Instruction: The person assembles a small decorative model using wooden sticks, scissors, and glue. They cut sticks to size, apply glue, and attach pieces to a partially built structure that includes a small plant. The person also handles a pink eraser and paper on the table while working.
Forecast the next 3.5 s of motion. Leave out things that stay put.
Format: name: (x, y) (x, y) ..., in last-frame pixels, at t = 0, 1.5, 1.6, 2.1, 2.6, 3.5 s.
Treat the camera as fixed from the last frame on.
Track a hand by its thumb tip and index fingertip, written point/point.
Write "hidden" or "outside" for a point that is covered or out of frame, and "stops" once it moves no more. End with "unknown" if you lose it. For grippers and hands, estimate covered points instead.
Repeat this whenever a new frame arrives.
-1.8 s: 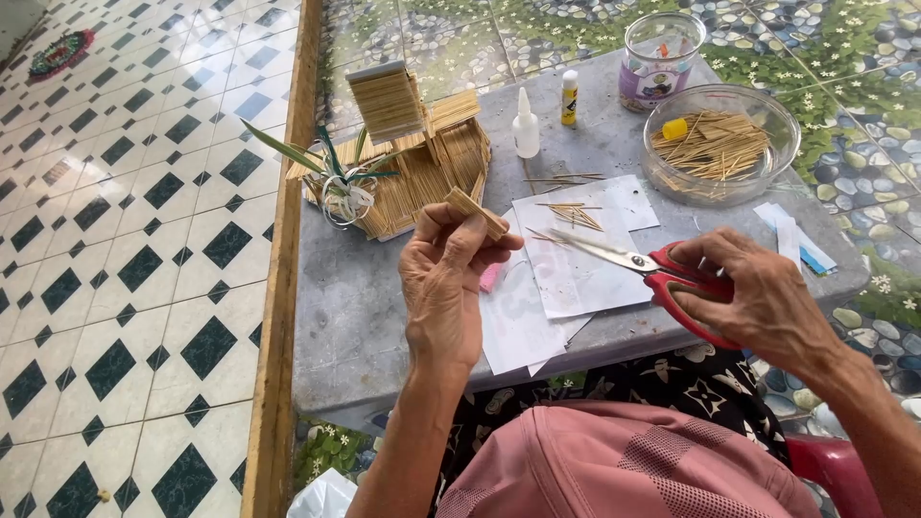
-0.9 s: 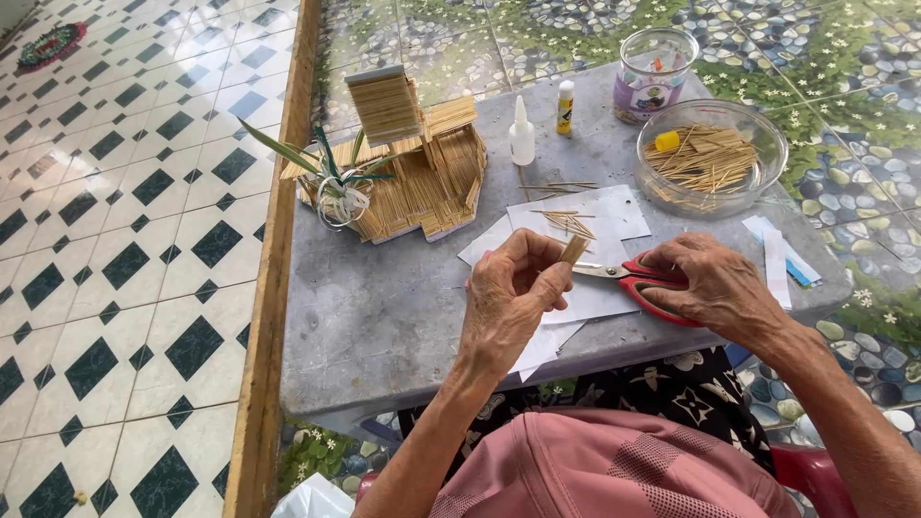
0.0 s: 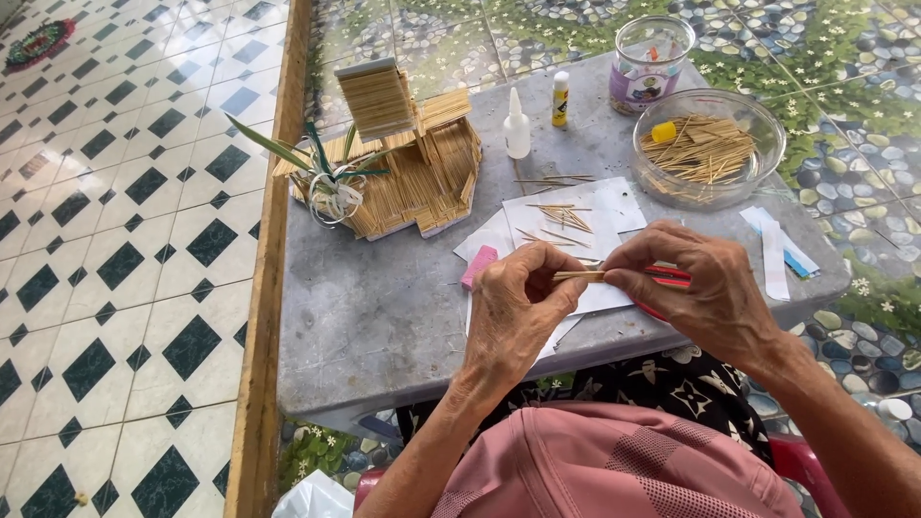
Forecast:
small flat panel of glued wooden sticks: (578, 275) (588, 237) stops
left hand: (588, 278)/(581, 284) (47, 355)/(100, 347) (39, 354)/(94, 346) (29, 381)/(75, 368) (35, 403)/(73, 390) (43, 407)/(71, 389)
right hand: (606, 281)/(606, 269) (581, 228)/(585, 227) (564, 230)/(565, 231) (539, 234)/(544, 233) (557, 280)/(519, 290) (537, 291)/(537, 287)

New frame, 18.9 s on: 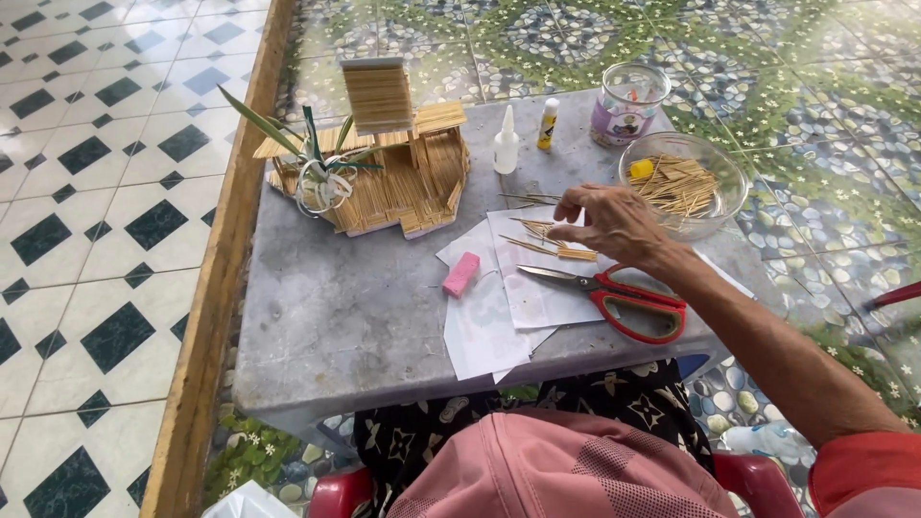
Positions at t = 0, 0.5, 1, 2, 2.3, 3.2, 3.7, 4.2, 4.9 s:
right hand: (554, 231)/(562, 218) (538, 236)/(544, 220) (600, 248)/(597, 241) (667, 254)/(670, 254) (660, 259)/(662, 258) (653, 263)/(652, 260) stops

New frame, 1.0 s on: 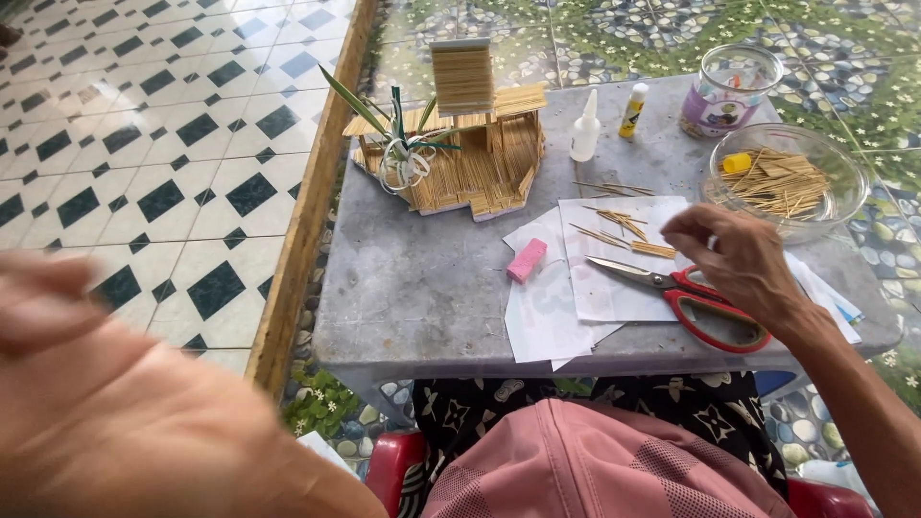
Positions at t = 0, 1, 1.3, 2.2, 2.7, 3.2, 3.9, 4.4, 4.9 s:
left hand: (6, 309)/(88, 294) (467, 265)/(464, 269) (457, 267)/(466, 271) (474, 265)/(468, 270) stops
right hand: (672, 241)/(669, 234) (750, 255)/(753, 255) (741, 260)/(743, 258) (731, 263)/(732, 259) stops

